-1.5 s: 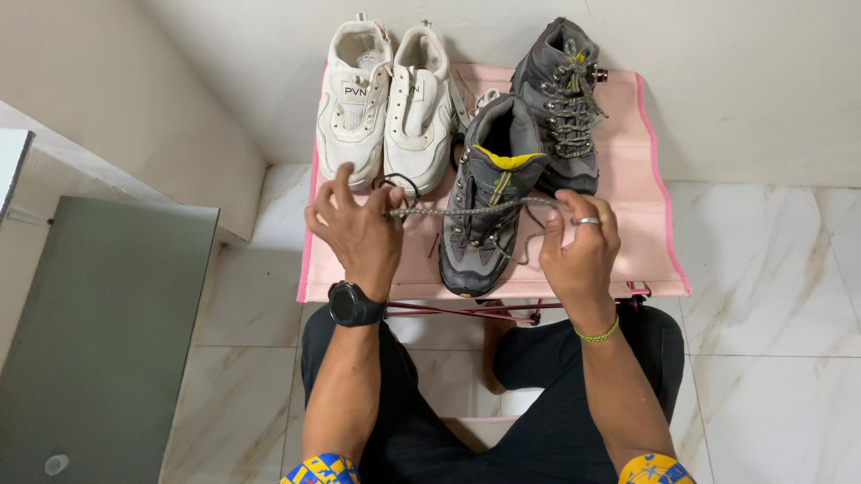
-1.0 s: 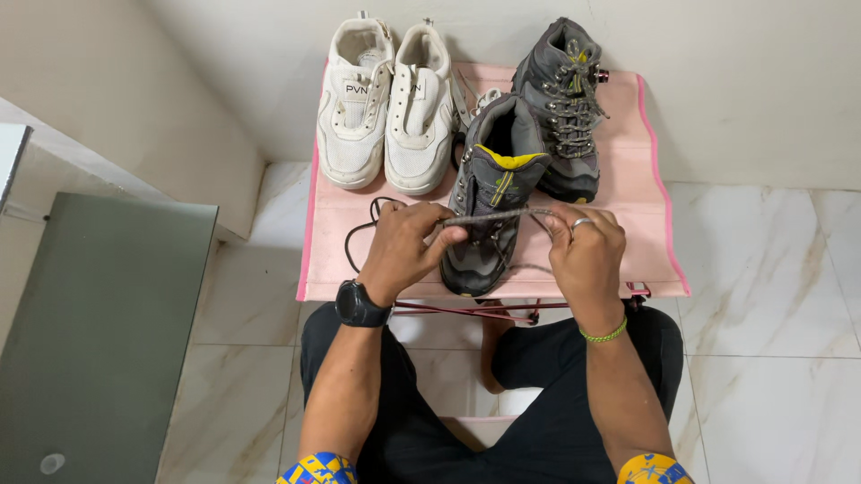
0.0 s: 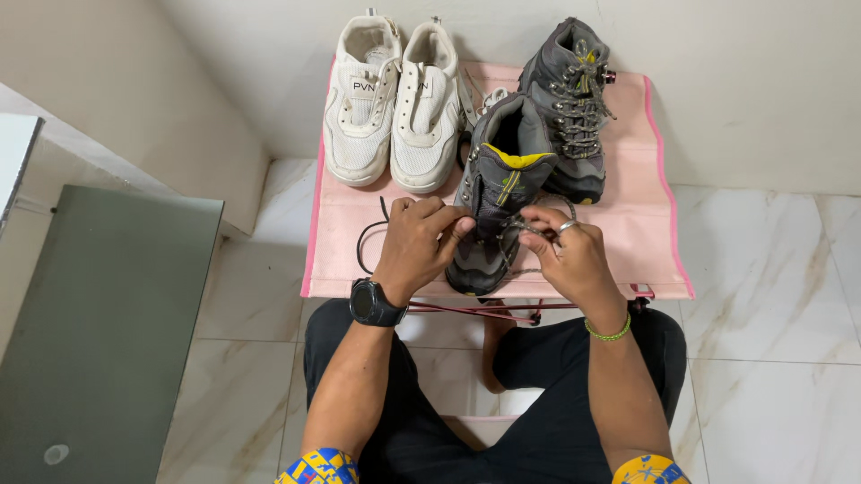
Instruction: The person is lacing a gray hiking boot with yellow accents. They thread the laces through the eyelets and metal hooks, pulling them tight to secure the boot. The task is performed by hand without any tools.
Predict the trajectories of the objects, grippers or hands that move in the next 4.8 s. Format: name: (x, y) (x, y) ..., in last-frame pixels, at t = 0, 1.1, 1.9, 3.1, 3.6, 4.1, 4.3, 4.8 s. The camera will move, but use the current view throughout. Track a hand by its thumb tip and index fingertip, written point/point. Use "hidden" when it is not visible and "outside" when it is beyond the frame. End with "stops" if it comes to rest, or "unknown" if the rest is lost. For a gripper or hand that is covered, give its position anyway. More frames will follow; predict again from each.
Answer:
gray speckled bootlace: (554, 215) (553, 221) (536, 265) (534, 222) (542, 211) (569, 243) stops
thin black lace: (367, 235) (394, 240) (533, 217) (523, 228) (516, 244) (499, 239) (495, 234) (546, 243)
left hand: (471, 222)/(470, 215) (503, 246)/(503, 236) (473, 223)/(471, 214) (466, 222)/(464, 216) (463, 221)/(459, 214) (480, 233)/(483, 224) (468, 226)/(469, 217) (467, 232)/(476, 230)
right hand: (518, 235)/(522, 212) (506, 241)/(492, 222) (541, 216)/(560, 186) (520, 230)/(516, 225) (503, 231)/(505, 212) (476, 241)/(485, 214) (495, 229)/(496, 221) (472, 243)/(480, 225)

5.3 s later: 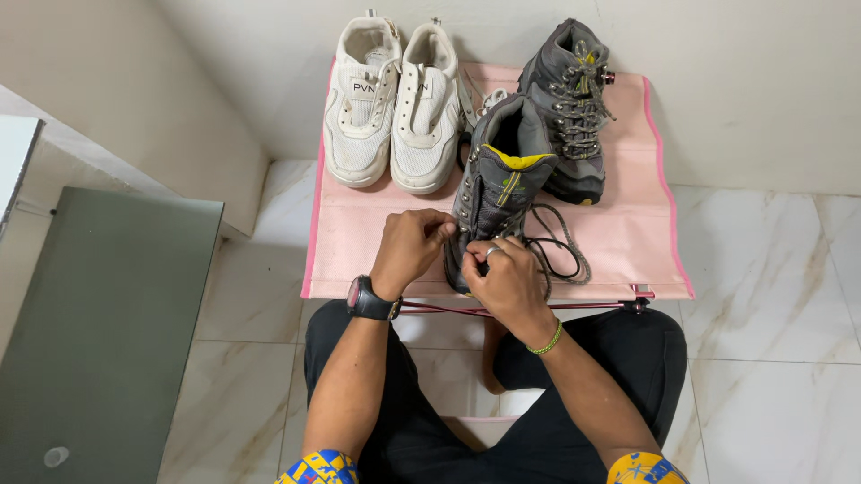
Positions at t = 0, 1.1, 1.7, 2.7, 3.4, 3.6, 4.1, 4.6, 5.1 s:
thin black lace: (546, 251) (546, 251) (547, 252) (494, 241) (439, 193) (434, 191) (418, 187) (406, 174) (386, 192)
left hand: (451, 223)/(451, 221) (450, 226)/(456, 223) (461, 219)/(458, 220) (468, 207)/(452, 223) (466, 204)/(443, 203) (443, 192)/(446, 203) (430, 176)/(431, 187) (475, 217)/(454, 206) (427, 180)/(428, 187)
right hand: (469, 253)/(470, 250) (475, 250)/(473, 252) (469, 244)/(468, 242) (487, 249)/(482, 229) (501, 241)/(492, 230) (485, 249)/(479, 240) (477, 252)/(471, 238) (483, 248)/(476, 229) (488, 253)/(479, 231)

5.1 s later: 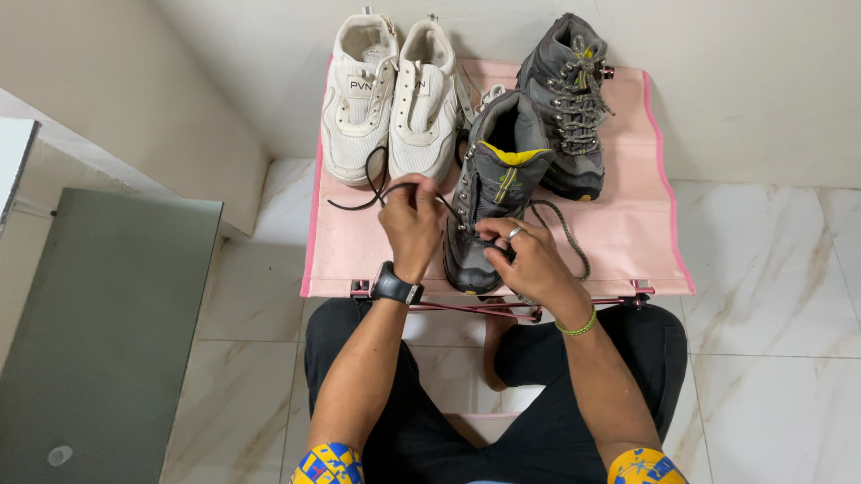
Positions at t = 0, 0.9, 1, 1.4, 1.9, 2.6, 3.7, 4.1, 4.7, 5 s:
left hand: (424, 177)/(426, 185) (467, 204)/(443, 195) (470, 210)/(462, 206) (476, 219)/(458, 206) (468, 205)/(453, 194) (465, 205)/(457, 207) (451, 193)/(448, 201) (449, 185)/(446, 195) (454, 210)/(450, 215) (455, 210)/(450, 213)
right hand: (487, 250)/(477, 228) (474, 255)/(470, 242) (461, 257)/(458, 245) (463, 260)/(464, 252) (466, 255)/(459, 250) (468, 268)/(477, 266) (464, 245)/(461, 233) (465, 247)/(462, 238) (465, 238)/(463, 230) (461, 249)/(459, 235)

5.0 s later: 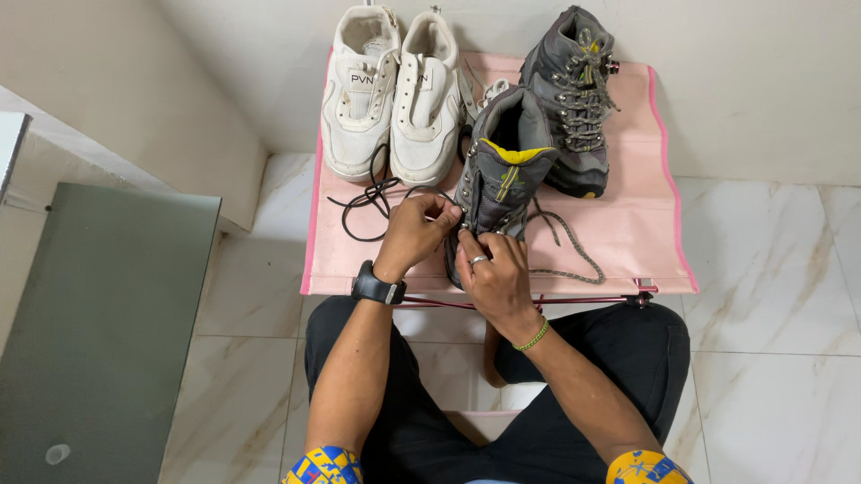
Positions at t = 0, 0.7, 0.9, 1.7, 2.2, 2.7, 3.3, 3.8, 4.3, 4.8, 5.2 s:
left hand: (457, 206)/(453, 209) (428, 232)/(429, 229) (433, 235)/(432, 234) (457, 199)/(450, 211) (459, 196)/(455, 204) (458, 197)/(455, 206) (458, 198)/(455, 206) (458, 198)/(455, 206) (457, 197)/(455, 206) (458, 219)/(455, 214) (463, 232)/(456, 222)
right hand: (464, 246)/(461, 231) (474, 243)/(473, 231) (474, 242)/(474, 231) (465, 248)/(473, 249) stops

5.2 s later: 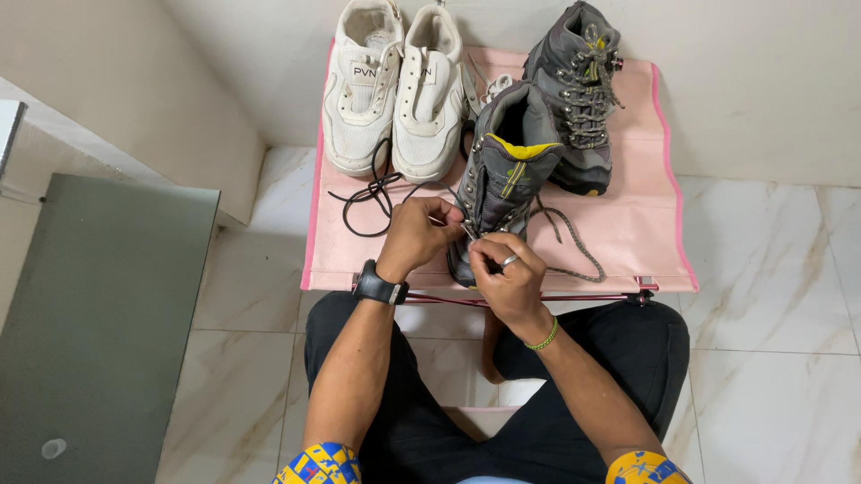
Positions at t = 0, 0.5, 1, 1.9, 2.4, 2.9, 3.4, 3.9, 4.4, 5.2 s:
left hand: (464, 230)/(457, 220) (471, 218)/(461, 212) (460, 223)/(458, 216) (471, 210)/(458, 212) (479, 216)/(456, 206) (487, 189)/(462, 174) (479, 190)/(462, 195) (468, 203)/(462, 200) (466, 221)/(465, 216) (465, 235)/(466, 217)
right hand: (476, 241)/(472, 245) (466, 249)/(468, 254) (463, 246)/(467, 254) (460, 249)/(467, 249) (460, 252)/(469, 248) (458, 253)/(461, 247) (458, 252)/(471, 243) (473, 249)/(470, 251) (477, 260)/(472, 262) (463, 258)/(473, 261)

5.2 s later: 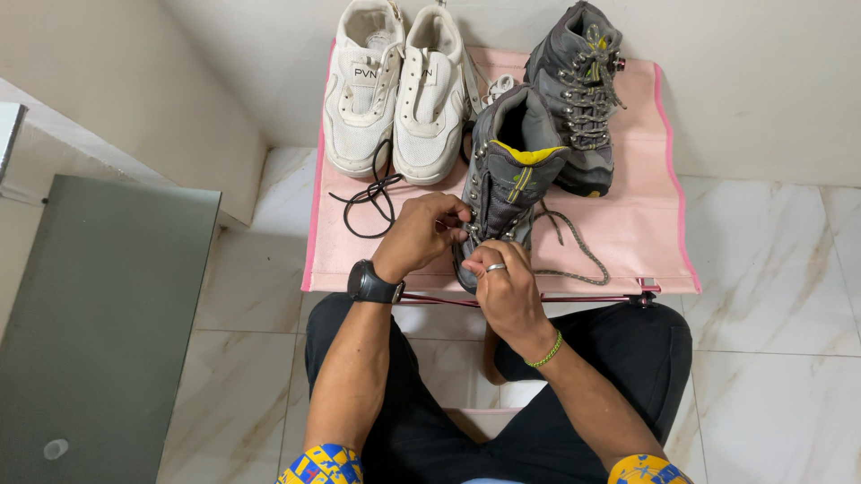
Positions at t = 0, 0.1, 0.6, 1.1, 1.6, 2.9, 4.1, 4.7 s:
left hand: (465, 235)/(466, 217) (466, 235)/(467, 218) (468, 230)/(467, 219) (467, 231)/(466, 219) (468, 232)/(466, 219) (467, 231)/(469, 219) (466, 223)/(467, 202) (480, 242)/(462, 246)
right hand: (463, 258)/(473, 261) (463, 259)/(474, 261) (468, 256)/(477, 261) (470, 256)/(476, 261) (460, 257)/(465, 262) (459, 248)/(470, 255) (483, 247)/(489, 246) (478, 247)/(489, 249)

